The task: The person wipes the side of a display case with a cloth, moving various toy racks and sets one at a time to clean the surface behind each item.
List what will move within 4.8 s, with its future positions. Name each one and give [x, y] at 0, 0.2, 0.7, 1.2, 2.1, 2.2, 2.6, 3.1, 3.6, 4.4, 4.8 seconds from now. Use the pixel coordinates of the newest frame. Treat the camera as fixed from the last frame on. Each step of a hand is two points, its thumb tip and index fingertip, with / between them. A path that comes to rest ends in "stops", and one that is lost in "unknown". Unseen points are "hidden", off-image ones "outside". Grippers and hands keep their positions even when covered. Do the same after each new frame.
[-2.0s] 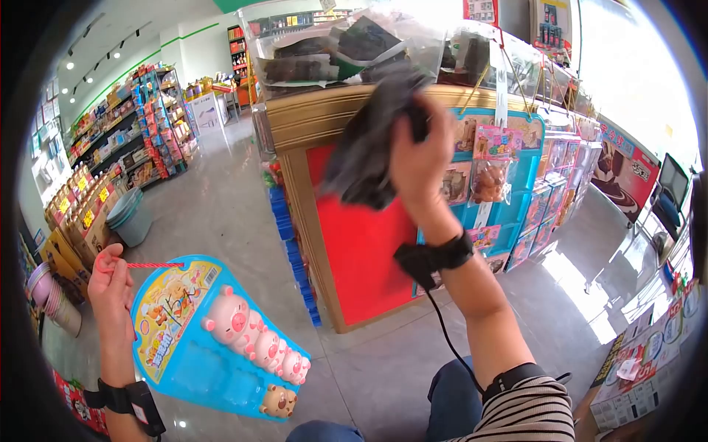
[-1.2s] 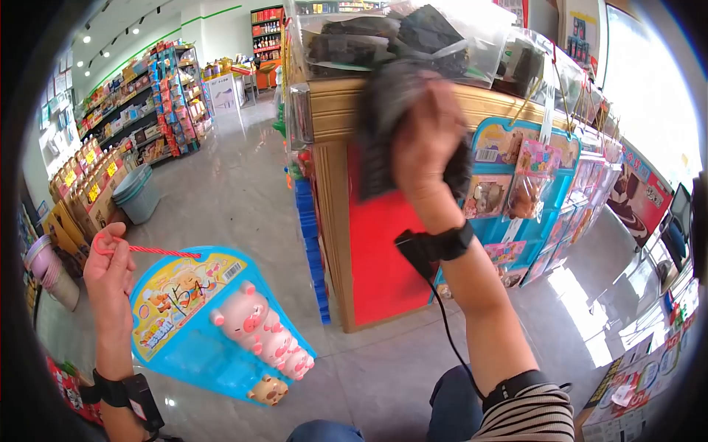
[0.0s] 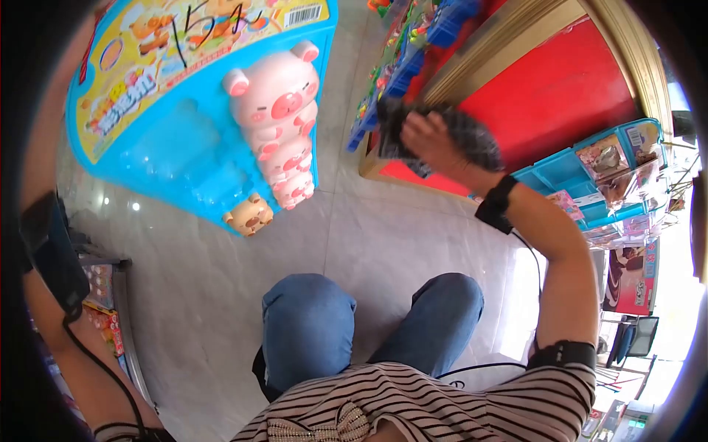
dark checked cloth: [440, 135] [408, 158] [418, 223] [546, 236] [553, 118] [539, 134] [571, 93] [549, 131] [560, 113] [545, 122] [584, 101]
blue hanging rack with pink pig toys: [210, 116] [231, 77] [406, 102] [566, 242] [487, 125] [501, 125] [451, 75] [469, 37] [493, 86] [505, 156] [517, 164]
right hand: [417, 141]/[408, 132] [386, 159]/[386, 154] [424, 193]/[416, 181] [565, 210]/[565, 198] [557, 99]/[570, 96] [558, 119]/[567, 116] [582, 67]/[610, 91] [584, 112]/[599, 128] [591, 98]/[607, 113] [538, 105]/[559, 97] [591, 81]/[613, 84]

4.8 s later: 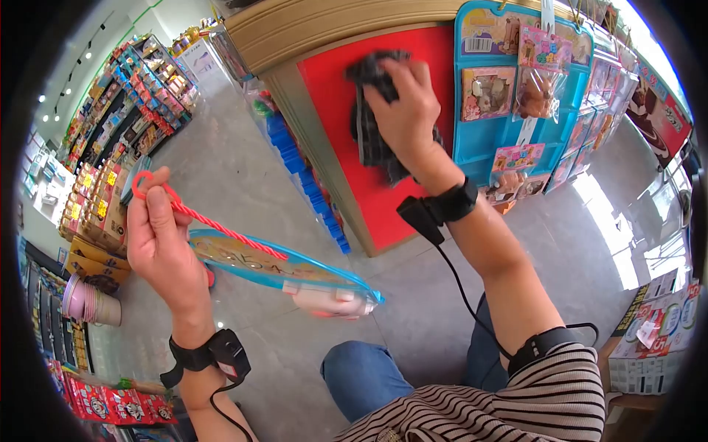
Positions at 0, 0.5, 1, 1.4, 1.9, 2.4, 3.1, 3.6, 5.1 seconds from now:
dark checked cloth: [382, 113] [408, 144] [367, 190] [360, 165] [405, 222] [406, 197] [407, 196] [406, 208] [404, 168]
blue hanging rack with pink pig toys: [290, 274] [288, 280] [289, 274] [291, 281] [292, 291] [296, 295] [294, 292] stops
left hand: [150, 188]/[161, 168] [165, 191]/[173, 171] [154, 197]/[164, 177] [163, 196]/[170, 175] [157, 204]/[165, 179] [162, 194]/[171, 174] [157, 202]/[168, 179] [165, 187]/[176, 166] [168, 202]/[174, 180]
right hand: [372, 89]/[382, 66] [403, 108]/[422, 87] [354, 185]/[337, 177] [356, 155]/[350, 138] [414, 204]/[425, 197] [425, 170]/[438, 175] [424, 174]/[435, 177] [424, 181]/[434, 185] [409, 143]/[424, 132]

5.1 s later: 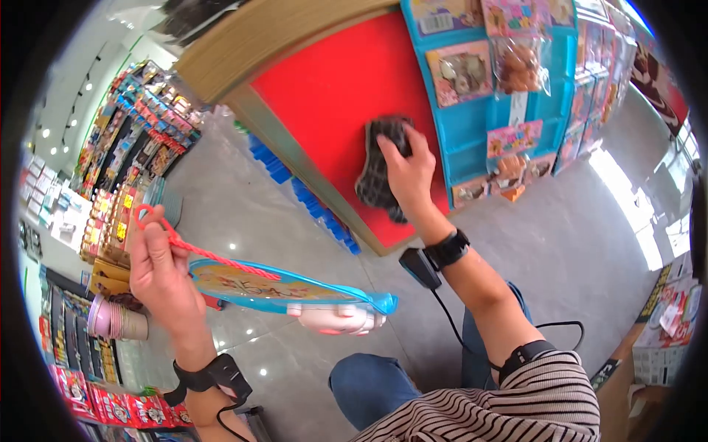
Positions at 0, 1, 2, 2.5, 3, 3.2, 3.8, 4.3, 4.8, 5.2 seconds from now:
dark checked cloth: [383, 166] [402, 245] [514, 207] [519, 199] [534, 188] [544, 185] [568, 179] [573, 177] [588, 173] [608, 168]
blue hanging rack with pink pig toys: [293, 294] [299, 274] [317, 124] [340, 109] [344, 142] [428, 111] stops
blue hanging rack with packaged toys and yellow cord: [496, 91] [496, 91] [496, 91] [496, 91] [496, 91] [496, 91] [474, 81] [470, 75] [515, 85] [531, 162]
left hand: [150, 228]/[155, 209] [151, 206]/[159, 183] unknown
right hand: [384, 139]/[399, 126] [387, 225]/[388, 217] [509, 186]/[506, 175] [516, 178]/[514, 167] [535, 163]/[533, 156] [546, 160]/[545, 154] [571, 156]/[571, 149] [576, 157]/[576, 152] [593, 151]/[593, 148] [618, 146]/[615, 145]

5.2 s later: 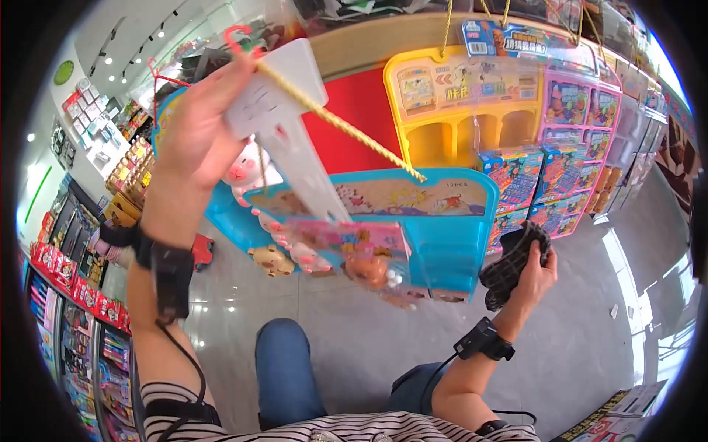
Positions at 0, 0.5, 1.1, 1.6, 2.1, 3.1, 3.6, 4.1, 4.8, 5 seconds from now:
dark checked cloth: [512, 265] [472, 213] [346, 158] [396, 224] [399, 222] [382, 211] [380, 219] [379, 214] [376, 221] [377, 215]
blue hanging rack with packaged toys and yellow cord: [382, 234] [290, 323] [266, 296] [266, 313] [280, 321] [287, 294] [287, 290] stops
left hand: [234, 57]/[269, 53] [128, 202]/[146, 192] [128, 230]/[144, 209] [131, 263]/[145, 239] [136, 261]/[148, 241] [168, 245]/[183, 224] [169, 245]/[182, 227] stops
right hand: [538, 242]/[539, 240] [509, 192]/[506, 181] [324, 167]/[330, 148] [381, 213]/[394, 207] [387, 216]/[399, 210] [374, 215]/[379, 205] [390, 198]/[404, 203] [383, 196]/[395, 200] [385, 203]/[395, 206] [382, 198]/[394, 201]

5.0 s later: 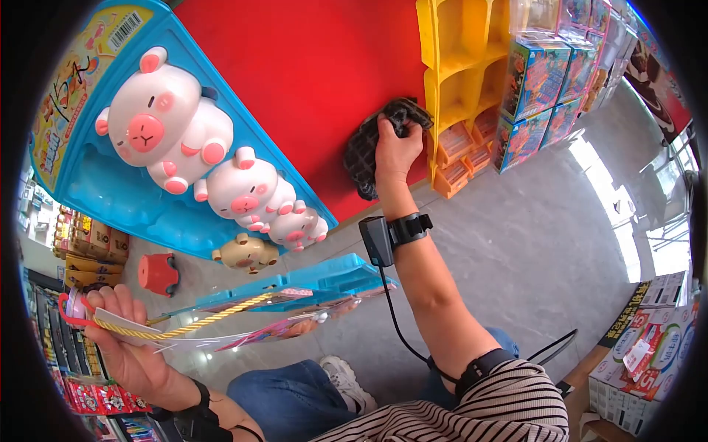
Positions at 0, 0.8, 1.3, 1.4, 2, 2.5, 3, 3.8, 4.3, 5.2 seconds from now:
dark checked cloth: [379, 144] [384, 156] [396, 123] [402, 153] [396, 126] [400, 134] outside [341, 42] [364, 190] [396, 181]
blue hanging rack with packaged toys and yellow cord: [282, 293] [283, 318] [290, 304] [287, 306] [286, 322] [280, 333] [267, 354] [260, 325] [270, 308] [286, 312]
left hand: [89, 329]/[96, 293] [87, 337]/[95, 295] [87, 333]/[94, 296] [88, 335]/[94, 300] [88, 343]/[93, 307] [88, 348]/[96, 306] [92, 350]/[100, 315] [84, 332]/[90, 300] [87, 315]/[89, 289] [90, 271]/[94, 273]
right hand: [383, 117]/[398, 120] [392, 128]/[406, 132] [389, 122]/[406, 108] [401, 139]/[417, 132] [390, 119]/[412, 104] [394, 126]/[407, 114] outside unknown

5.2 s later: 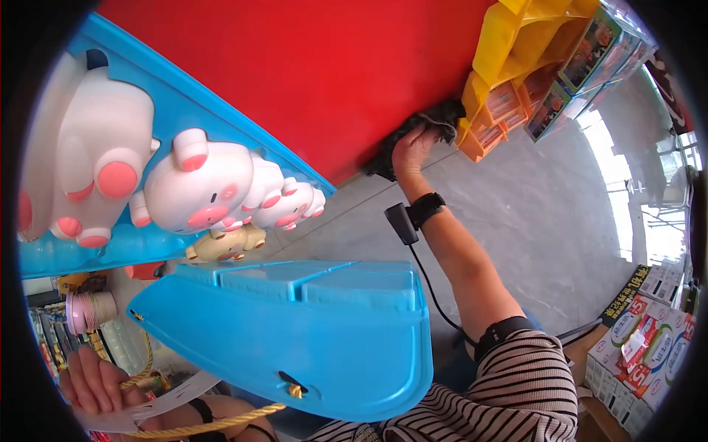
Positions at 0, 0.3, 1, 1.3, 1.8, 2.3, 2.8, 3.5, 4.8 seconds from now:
dark checked cloth: [412, 137] [364, 176] [412, 149] [401, 153] [387, 166] [413, 142] outside hidden hidden
blue hanging rack with packaged toys and yellow cord: [293, 337] [294, 332] [317, 349] [315, 307] [309, 305] [320, 343] [334, 365] outside hidden
right hand: [424, 123]/[428, 115] [378, 154]/[368, 155] [426, 129]/[417, 125] [409, 138]/[411, 136] [389, 153]/[393, 151] [416, 123]/[423, 121] outside unknown

